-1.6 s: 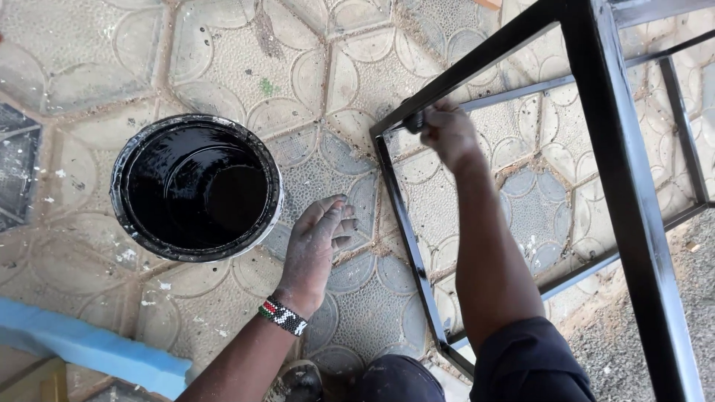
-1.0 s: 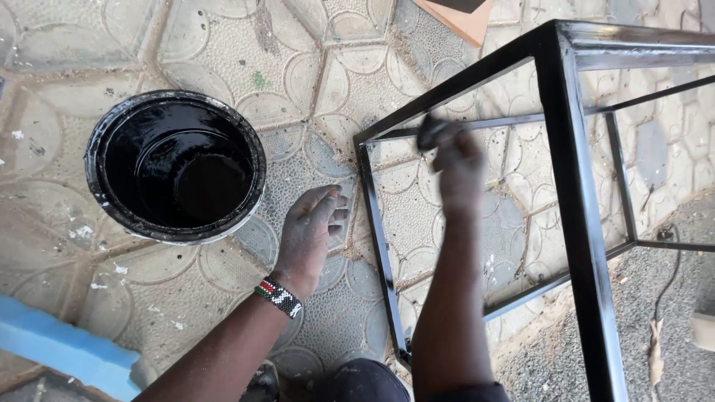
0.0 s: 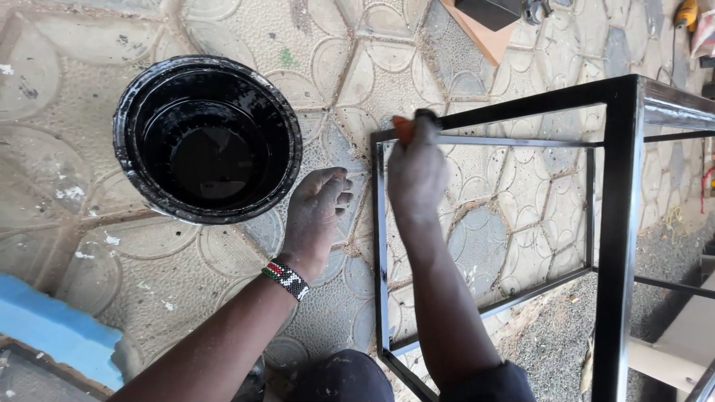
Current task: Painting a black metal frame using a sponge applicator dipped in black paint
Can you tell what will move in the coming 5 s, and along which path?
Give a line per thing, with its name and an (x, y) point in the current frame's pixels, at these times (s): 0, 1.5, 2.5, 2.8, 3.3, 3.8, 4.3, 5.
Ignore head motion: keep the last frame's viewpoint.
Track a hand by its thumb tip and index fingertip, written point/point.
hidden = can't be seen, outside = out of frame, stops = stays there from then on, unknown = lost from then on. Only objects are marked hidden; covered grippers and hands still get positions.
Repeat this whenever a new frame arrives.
can of black paint: (208, 140) (208, 140) (208, 140) (208, 140) (208, 140) (208, 140) (208, 140) (224, 161)
paint-soaked sponge applicator: (416, 125) (382, 126) (537, 16) (435, 73) (367, 108) (351, 197) (351, 257) (366, 306)
left hand: (344, 178)/(346, 175) (333, 179)/(340, 177) (345, 178)/(355, 176) (336, 180)/(345, 177) (327, 183)/(335, 183) (302, 197)/(309, 198) (261, 214)/(257, 216) (232, 194)/(204, 192)
right hand: (399, 145)/(401, 128) (372, 136)/(367, 130) (549, 61)/(521, 48) (445, 83)/(431, 84) (375, 118)/(375, 121) (343, 202)/(346, 199) (353, 265)/(361, 257) (377, 316)/(379, 298)

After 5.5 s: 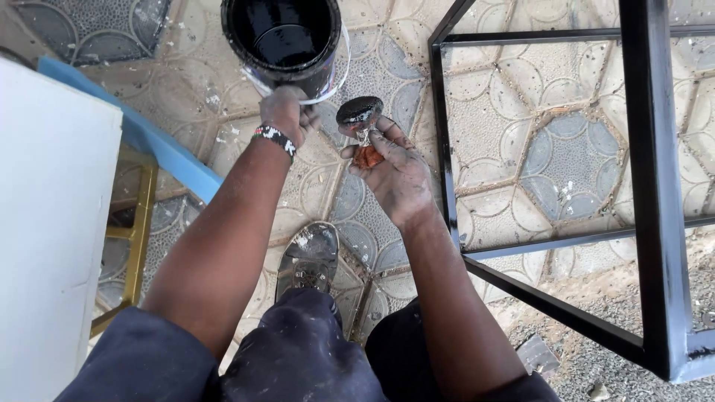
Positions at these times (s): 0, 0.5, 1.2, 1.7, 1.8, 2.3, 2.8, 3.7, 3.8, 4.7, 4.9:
can of black paint: (284, 42) (319, 107) outside outside outside outside outside outside outside outside outside
paint-soaked sponge applicator: (361, 125) (397, 226) outside outside outside outside outside outside outside outside outside
left hand: (302, 97)/(304, 95) (320, 176)/(293, 149) outside outside outside outside outside outside outside outside outside
right hand: (372, 138)/(370, 122) (413, 221)/(407, 215) outside outside outside outside outside outside outside outside outside

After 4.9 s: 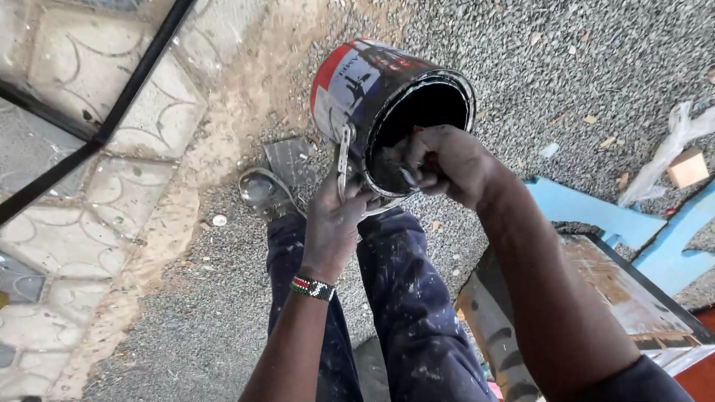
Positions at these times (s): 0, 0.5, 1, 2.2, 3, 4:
can of black paint: (392, 115) (410, 103) (412, 93) (348, 106) stops
paint-soaked sponge applicator: (395, 170) (411, 163) (432, 139) (176, 140) (108, 149) (83, 120)
left hand: (371, 202)/(349, 148) (381, 194)/(368, 137) (386, 175)/(373, 122) (194, 208)/(197, 191) (116, 240)/(114, 217) (101, 237)/(98, 216)
right hand: (410, 158)/(409, 159) (427, 150)/(423, 158) (445, 140)/(440, 147) (190, 145)/(181, 140) (108, 151)/(99, 145) (75, 121)/(66, 117)

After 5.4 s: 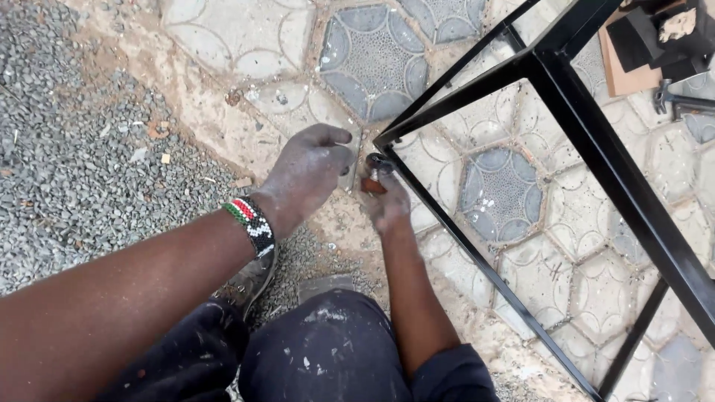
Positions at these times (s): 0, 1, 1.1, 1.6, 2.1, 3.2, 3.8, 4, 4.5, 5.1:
paint-soaked sponge applicator: (375, 172) (498, 104) (559, 91) (411, 199) (397, 151) (493, 273) (392, 152) (404, 149) (402, 163) (515, 307)
left hand: (348, 160)/(350, 142) (369, 143)/(368, 128) (367, 143)/(369, 129) (371, 165)/(376, 161) (360, 180)/(364, 182) (398, 210)/(395, 212) (360, 195)/(362, 199) (362, 195)/(366, 200) (370, 201)/(372, 205) (445, 228)/(442, 227)
right hand: (382, 169)/(381, 167) (506, 109)/(498, 83) (562, 104)/(553, 57) (414, 199)/(420, 192) (398, 154)/(400, 152) (496, 271)/(496, 274) (395, 151)/(391, 146) (413, 145)/(411, 144) (404, 169)/(405, 168) (520, 306)/(520, 307)

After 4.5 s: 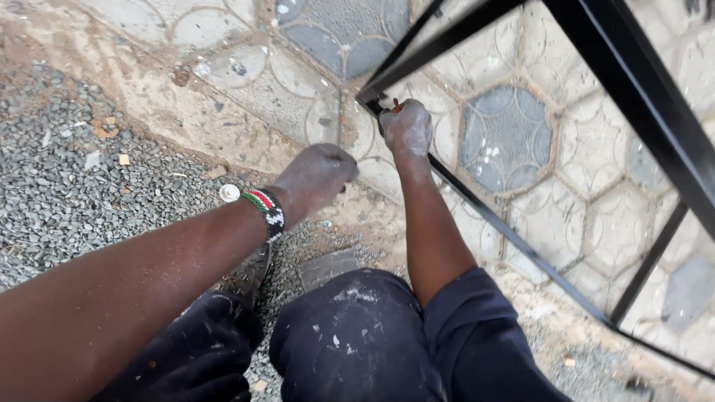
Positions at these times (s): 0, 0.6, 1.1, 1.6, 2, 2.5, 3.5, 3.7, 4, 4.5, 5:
paint-soaked sponge applicator: (390, 113) (526, 248) (483, 200) (436, 173) (491, 354) outside outside outside (448, 368) (457, 368) (469, 369)
left hand: (354, 172)/(358, 173) (444, 189)/(441, 186) (420, 189)/(422, 186) (413, 180)/(401, 184) (483, 306)/(473, 308) outside outside outside outside (467, 397)/(448, 380) (461, 357)/(465, 335)
right hand: (394, 120)/(394, 118) (532, 247)/(532, 247) (485, 196)/(484, 197) (439, 173)/(441, 167) (490, 365)/(490, 346) outside outside outside (445, 377)/(444, 370) (441, 374)/(435, 370) (480, 373)/(480, 376)

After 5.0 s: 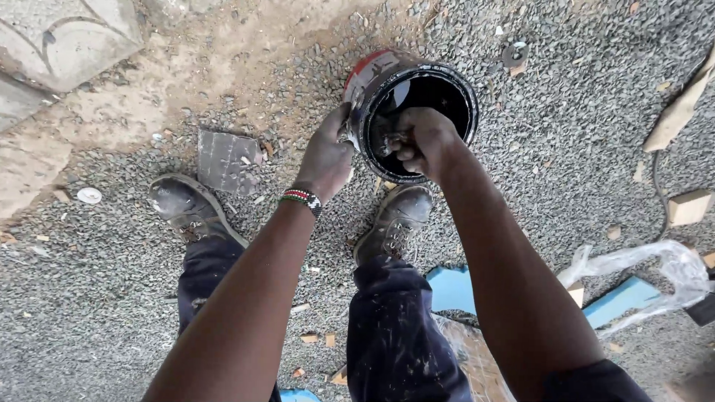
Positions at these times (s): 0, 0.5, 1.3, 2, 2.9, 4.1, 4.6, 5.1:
can of black paint: (410, 116) (406, 119) hidden hidden outside hidden hidden hidden
left hand: (349, 144)/(350, 106) (354, 171)/(352, 138) outside unknown

